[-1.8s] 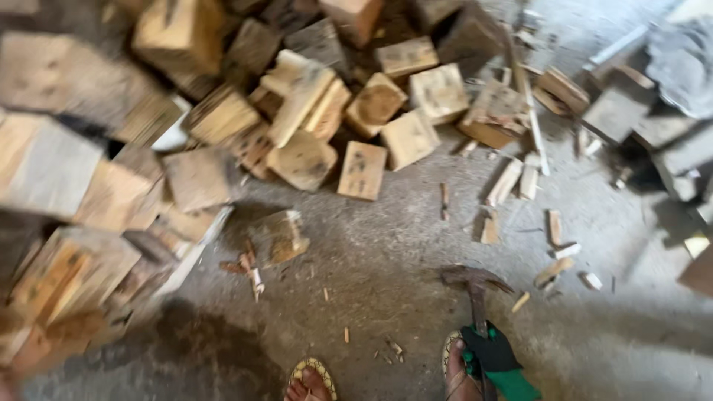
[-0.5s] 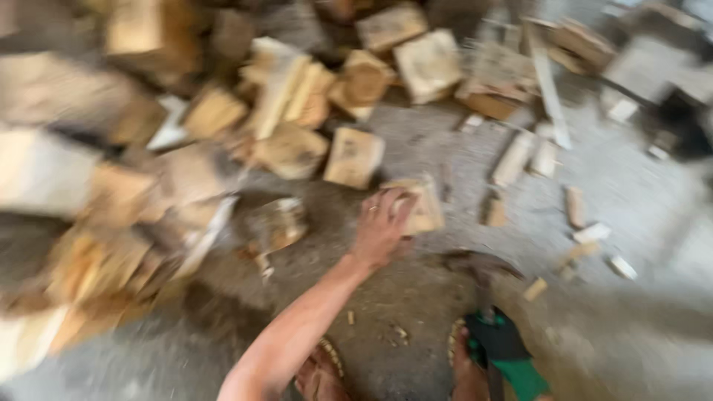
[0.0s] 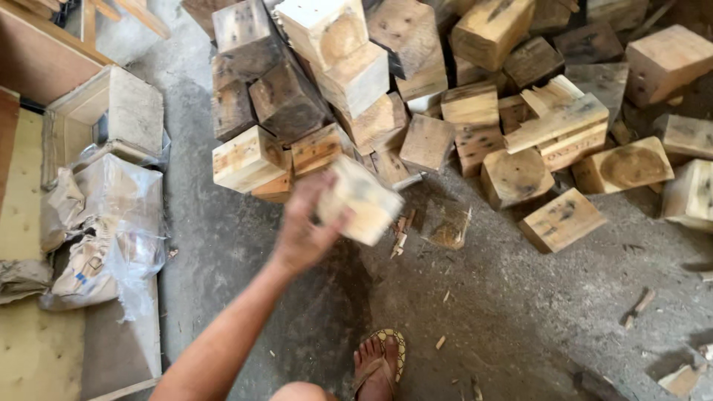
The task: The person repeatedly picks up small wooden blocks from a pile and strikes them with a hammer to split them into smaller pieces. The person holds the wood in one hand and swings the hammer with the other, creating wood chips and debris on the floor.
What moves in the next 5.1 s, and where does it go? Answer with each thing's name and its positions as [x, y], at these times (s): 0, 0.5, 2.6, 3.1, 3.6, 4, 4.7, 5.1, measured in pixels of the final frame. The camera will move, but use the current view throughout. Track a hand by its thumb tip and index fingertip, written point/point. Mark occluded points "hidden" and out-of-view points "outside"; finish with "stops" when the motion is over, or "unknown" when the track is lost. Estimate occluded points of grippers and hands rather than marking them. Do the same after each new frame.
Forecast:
pale wooden block: [360, 200] [316, 142] [324, 154] stops
wooden block with nailed slats: [559, 125] [559, 125] [559, 125] [559, 125] [563, 138] [627, 152] [643, 293] [610, 294]
brown block with nail holes: [232, 109] [232, 109] [209, 96] [243, 125] [243, 125] [243, 125] hidden hidden
left hand: [351, 218]/[341, 180] [310, 161]/[307, 122] [236, 100]/[186, 106] [223, 110]/[214, 118] [537, 165]/[519, 122] [541, 209]/[559, 167] [568, 325]/[581, 287] [610, 268]/[580, 250]

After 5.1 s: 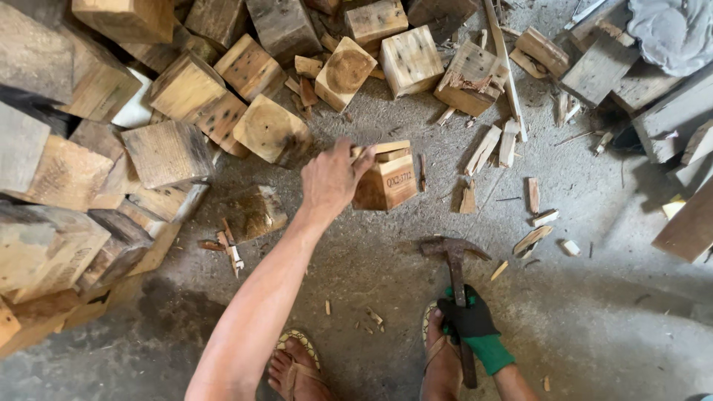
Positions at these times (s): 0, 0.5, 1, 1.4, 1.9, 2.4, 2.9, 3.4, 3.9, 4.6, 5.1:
claw hammer: [456, 274] [454, 273] [457, 274] [460, 274] [454, 275] [458, 272] [598, 296] [600, 257] [446, 217] [471, 260] [445, 245]
wooden block with nailed slats: [384, 175] [396, 192] [375, 214] [383, 205] [353, 180] [373, 183] [375, 176] [379, 174] [375, 174] [394, 215] [359, 171]
left hand: [375, 155]/[353, 155] [348, 168]/[347, 189] [335, 229]/[331, 189] [382, 235]/[356, 184] [322, 169]/[345, 170] [382, 208]/[341, 175] [386, 210]/[342, 170] [389, 209]/[346, 168] [400, 213]/[354, 183] [366, 226]/[404, 182] [354, 188]/[383, 146]
right hand: [438, 299]/[445, 292] [436, 299]/[444, 291] [439, 299]/[446, 293] [456, 299]/[450, 295] [442, 297]/[438, 293] [447, 294]/[448, 295] [469, 254]/[472, 237] [480, 243]/[481, 228] [442, 250]/[448, 249] [460, 286]/[464, 291] [435, 273]/[441, 274]

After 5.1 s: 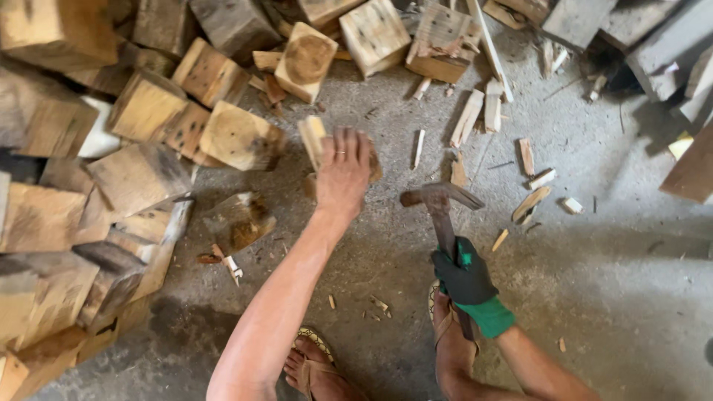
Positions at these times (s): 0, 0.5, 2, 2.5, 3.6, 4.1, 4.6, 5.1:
claw hammer: [442, 223] [388, 188] [459, 197] [490, 210] [446, 181] [470, 201] [471, 220] [471, 220]
wooden block with nailed slats: [340, 162] [343, 159] [326, 171] [327, 177] [328, 172] [332, 170] [359, 172] [359, 172]
left hand: [340, 179]/[361, 132] [326, 195]/[344, 138] [343, 198]/[282, 161] [355, 207]/[299, 175] [356, 200]/[305, 172] [324, 182]/[317, 168] [316, 192]/[293, 170] [382, 223]/[367, 209]
right hand: [435, 252]/[442, 253] [390, 222]/[403, 210] [442, 228]/[450, 225] [445, 251]/[453, 238] [407, 210]/[420, 197] [456, 232]/[463, 236] [457, 245]/[461, 247] [454, 254]/[467, 242]

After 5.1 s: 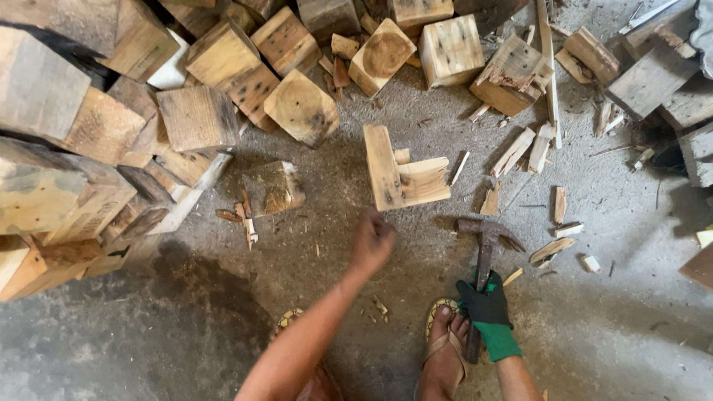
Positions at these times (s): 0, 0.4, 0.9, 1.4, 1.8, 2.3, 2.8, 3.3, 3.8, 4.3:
claw hammer: [485, 254] [484, 255] [500, 248] [599, 221] [457, 192] [500, 173] [465, 186] [513, 206] outside [488, 180]
wooden block with nailed slats: [403, 175] [403, 175] [394, 157] [407, 153] [406, 152] [413, 152] [416, 157] [429, 155] stops
left hand: [403, 232]/[392, 215] [347, 169]/[396, 137] [392, 205]/[368, 181] [391, 202]/[377, 180] [388, 204]/[379, 176] [405, 215]/[391, 176] [412, 221]/[396, 183] [420, 183]/[399, 179] [402, 197]/[387, 191] [400, 194]/[387, 184]
right hand: [461, 281]/[475, 273] [459, 280]/[478, 272] [482, 281]/[486, 262] [514, 250]/[521, 236] [449, 220]/[460, 215] [482, 213]/[488, 212] [463, 224]/[479, 219] [523, 241]/[536, 233] [598, 280]/[599, 268] [473, 215]/[486, 214]

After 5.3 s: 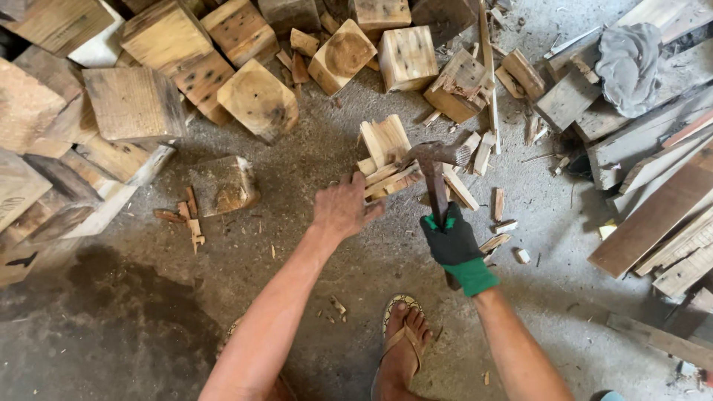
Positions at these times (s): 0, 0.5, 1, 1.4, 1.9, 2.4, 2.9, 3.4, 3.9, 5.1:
claw hammer: [435, 182] [471, 190] [449, 217] [463, 205] [512, 210] [459, 208] [507, 215] [514, 185] [440, 169] [408, 186]
wooden block with nailed slats: [387, 156] [398, 168] [384, 182] [379, 192] [368, 163] [369, 163] [370, 163] [375, 160] [375, 158] [372, 153]
left hand: [380, 205]/[354, 194] [377, 201]/[366, 204] [384, 219]/[384, 220] [388, 231]/[382, 237] [367, 204]/[356, 210] [370, 201]/[355, 208] [369, 207]/[359, 209] [354, 198]/[346, 194] [355, 197]/[347, 192] [359, 196]/[352, 193]
right hand: [424, 221]/[441, 218] [453, 232]/[463, 232] [405, 243]/[407, 239] [427, 229]/[423, 229] [478, 238]/[479, 231] [453, 240]/[454, 232] [462, 253]/[470, 240] [461, 232]/[469, 225] [426, 207]/[435, 198] [406, 216]/[422, 208]

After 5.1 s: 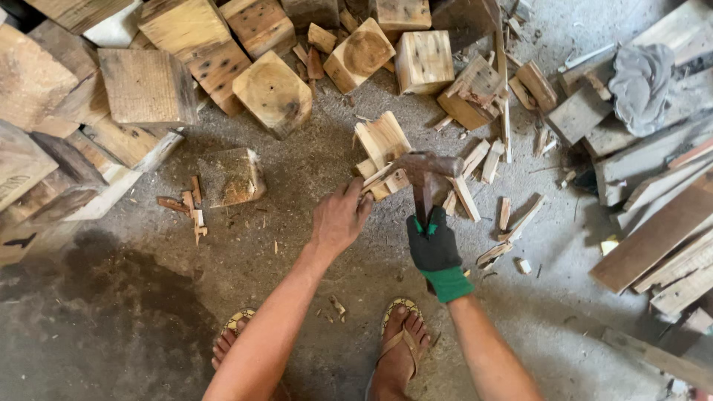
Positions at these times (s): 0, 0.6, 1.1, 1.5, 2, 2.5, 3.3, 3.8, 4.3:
claw hammer: [421, 189] [450, 188] [441, 214] [453, 222] [506, 230] [440, 276] [443, 294] stops
wooden block with nailed slats: [383, 154] [388, 162] [392, 181] [397, 181] [392, 203] stops
thin split wood strips: hidden hidden hidden [371, 177] [354, 201] [451, 186] [434, 163] [453, 196] [544, 265]
bunch of wood splinters: [475, 173] [475, 173] [475, 173] [475, 173] [475, 173] [475, 173] [483, 172] [491, 204] [562, 270]
left hand: [365, 196]/[358, 193] [361, 185]/[355, 190] [378, 208]/[371, 216] [378, 208]/[367, 210] [371, 232]/[368, 232] [448, 221]/[439, 211] [445, 203]/[435, 185] [446, 245]/[449, 223] [445, 255]/[451, 226]
right hand: [411, 219]/[426, 212] [446, 221]/[449, 208] [434, 240]/[444, 234] [416, 250]/[425, 246] [447, 263]/[452, 263] [392, 295]/[397, 292] [473, 154]/[499, 151] [457, 207]/[469, 196] [522, 261]/[551, 258]

